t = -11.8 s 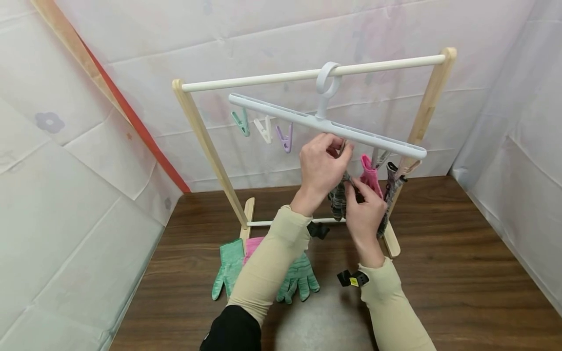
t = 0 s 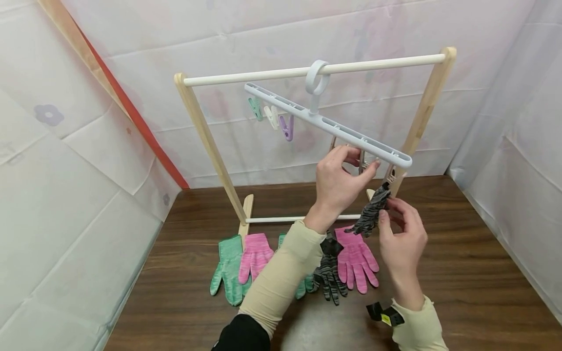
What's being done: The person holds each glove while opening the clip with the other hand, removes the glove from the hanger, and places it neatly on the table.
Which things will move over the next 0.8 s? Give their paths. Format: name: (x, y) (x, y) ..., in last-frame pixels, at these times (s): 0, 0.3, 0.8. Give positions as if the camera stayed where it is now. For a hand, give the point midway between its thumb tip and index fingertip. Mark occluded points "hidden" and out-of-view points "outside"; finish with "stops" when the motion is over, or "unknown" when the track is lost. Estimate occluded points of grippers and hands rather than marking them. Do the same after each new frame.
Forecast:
gray and black knit glove: (371, 210) (373, 204) (379, 194)
right hand: (381, 205) (369, 199) (372, 201)

